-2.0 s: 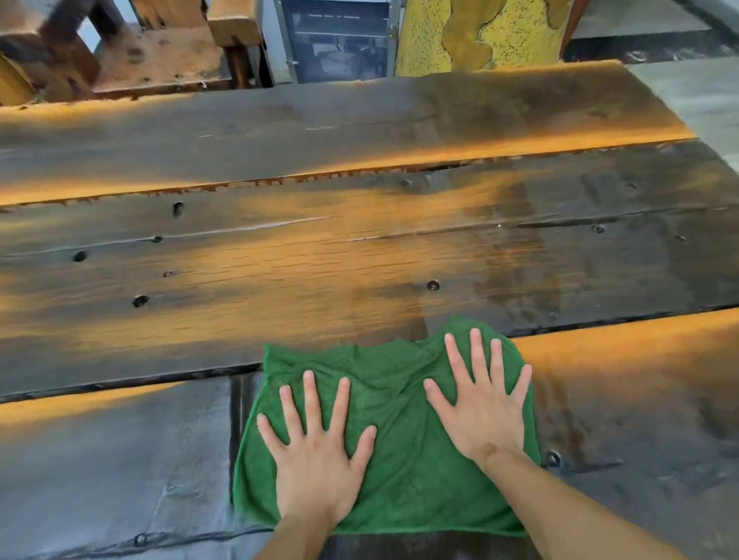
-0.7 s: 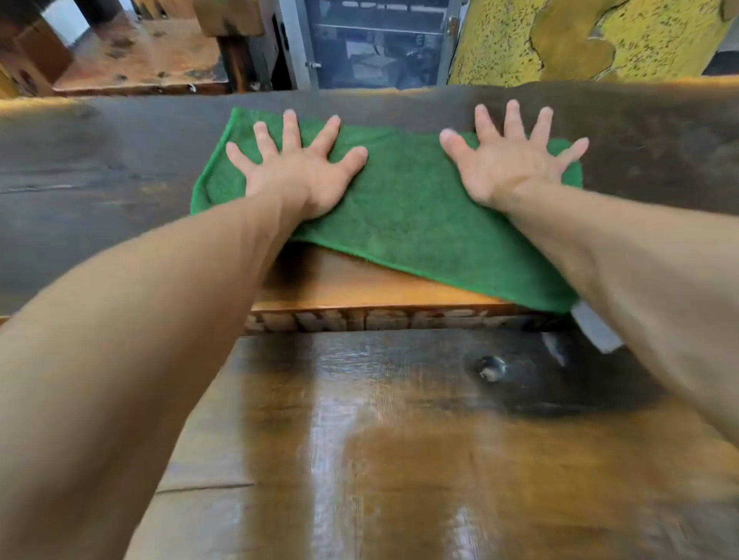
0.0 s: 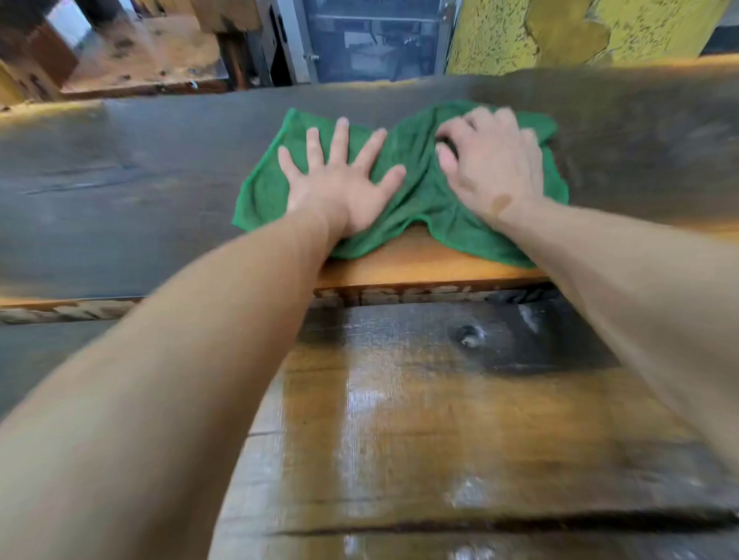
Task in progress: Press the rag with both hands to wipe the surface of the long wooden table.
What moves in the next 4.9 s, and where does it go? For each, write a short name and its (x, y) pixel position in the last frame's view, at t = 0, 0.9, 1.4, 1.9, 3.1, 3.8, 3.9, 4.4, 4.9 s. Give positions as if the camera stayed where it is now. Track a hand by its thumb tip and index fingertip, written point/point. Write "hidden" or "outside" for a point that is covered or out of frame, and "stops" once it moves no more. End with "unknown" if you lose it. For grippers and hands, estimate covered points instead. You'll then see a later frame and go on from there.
green rag: (410, 176) outside hidden hidden outside (594, 309) (582, 265) (576, 151) (595, 122)
left hand: (403, 172)/(382, 134) outside unknown
right hand: (442, 148)/(446, 138) outside unknown

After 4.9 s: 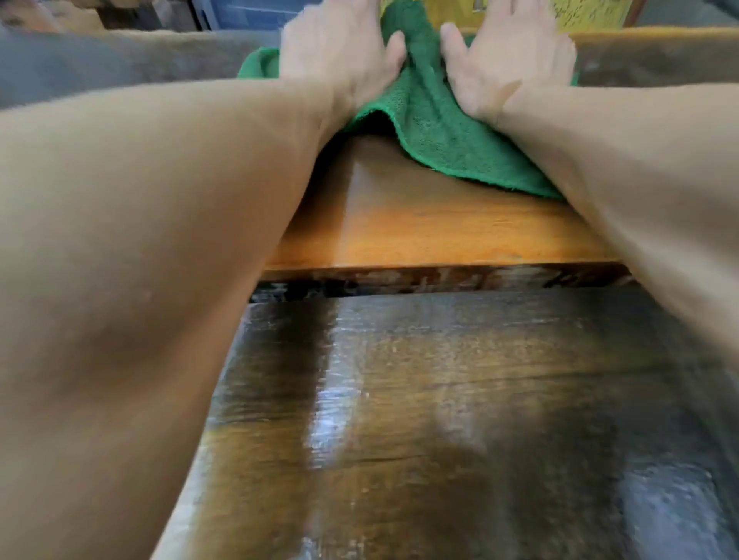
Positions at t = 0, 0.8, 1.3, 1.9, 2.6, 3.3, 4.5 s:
green rag: (421, 92) (488, 472) hidden hidden hidden hidden (665, 167)
left hand: (390, 39)/(361, 20) (483, 452)/(433, 295) unknown
right hand: (452, 29)/(492, 1) (541, 434)/(559, 294) unknown

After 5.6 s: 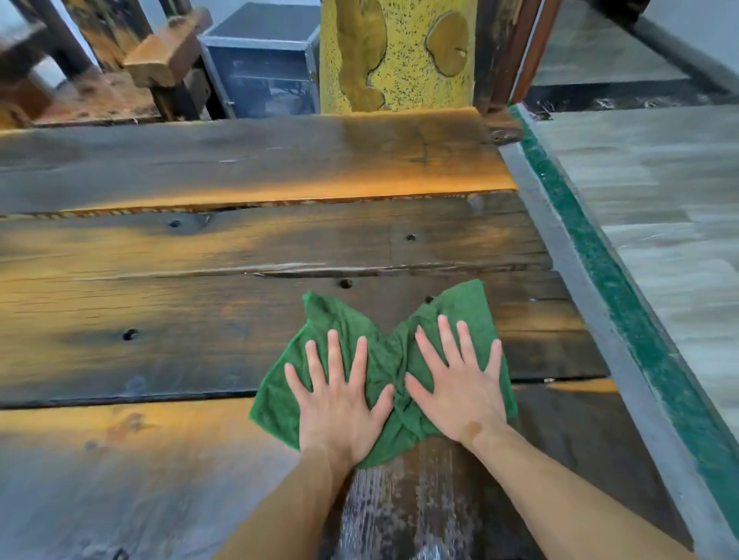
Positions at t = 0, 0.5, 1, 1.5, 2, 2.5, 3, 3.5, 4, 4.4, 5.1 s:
green rag: (390, 381) outside outside (541, 540) (490, 329) (448, 226) (423, 165) (403, 141) (429, 141) (439, 185) (509, 351)
left hand: (389, 381)/(357, 336) outside outside (539, 525)/(476, 465) (476, 295)/(435, 266) (439, 191)/(407, 170) (416, 137)/(389, 125) (391, 106)/(369, 98) (433, 120)/(402, 111) (447, 175)/(413, 161) (522, 363)/(465, 327)
right hand: (410, 371)/(421, 323) outside outside (574, 481)/(584, 418) (505, 271)/(526, 234) (458, 173)/(475, 148) (427, 123)/(440, 103) (409, 102)/(415, 91) (449, 118)/(450, 106) (455, 177)/(455, 157) (540, 371)/(528, 322)

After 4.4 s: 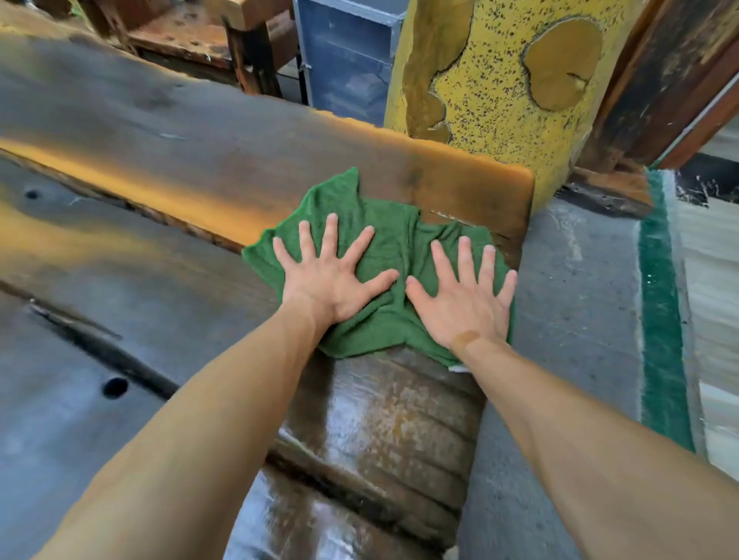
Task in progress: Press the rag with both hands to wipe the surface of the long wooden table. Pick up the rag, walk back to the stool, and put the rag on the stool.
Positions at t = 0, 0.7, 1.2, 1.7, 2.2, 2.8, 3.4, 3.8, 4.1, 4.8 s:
green rag: (385, 275) outside outside hidden outside outside outside hidden hidden hidden
left hand: (395, 270)/(368, 223) outside unknown
right hand: (409, 277)/(436, 241) outside unknown

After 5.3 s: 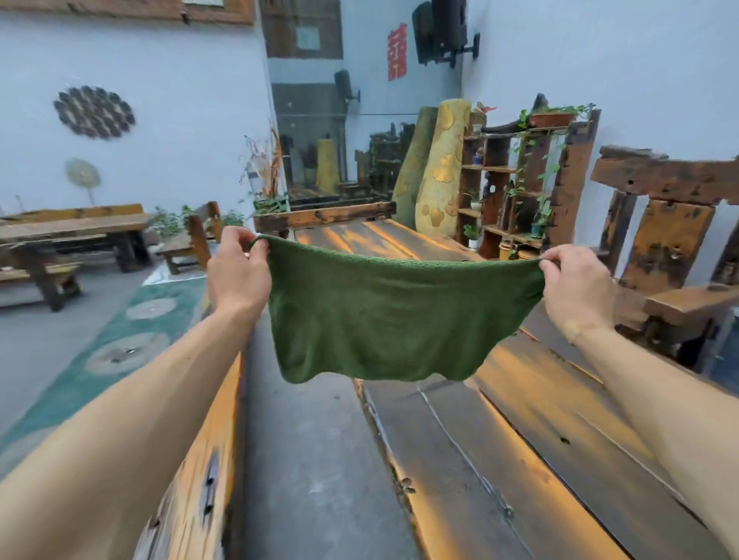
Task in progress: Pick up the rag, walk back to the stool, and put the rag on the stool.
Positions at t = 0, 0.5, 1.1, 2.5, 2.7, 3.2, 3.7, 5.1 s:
green rag: (393, 315) (256, 320) (224, 294) (241, 225) (246, 219) (260, 210) (260, 204) (264, 198)
left hand: (248, 240)/(244, 240) (90, 267)/(89, 271) (106, 253)/(106, 257) (189, 207)/(188, 210) (199, 203)/(199, 205) (220, 196)/(219, 197) (228, 193)/(227, 193) (242, 194)/(242, 194)
right hand: (539, 255)/(536, 259) (368, 237)/(369, 241) (312, 226)/(314, 231) (285, 197)/(287, 199) (287, 193)/(289, 195) (292, 188)/(294, 189) (288, 188)/(290, 189) (284, 187)/(285, 188)

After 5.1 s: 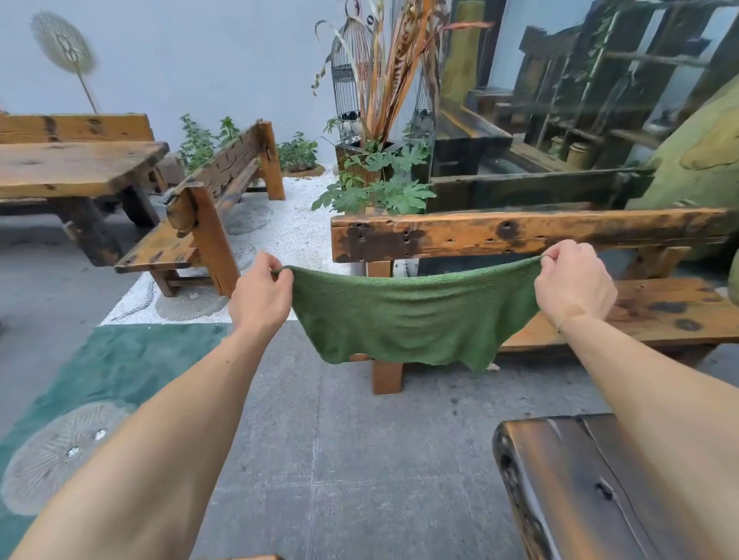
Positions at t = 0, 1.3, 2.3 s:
green rag: (411, 316) (393, 268) (391, 303)
left hand: (280, 269)/(279, 271) (335, 262)/(334, 265) (351, 290)/(349, 291)
right hand: (551, 254)/(549, 257) (455, 254)/(455, 257) (431, 283)/(431, 285)

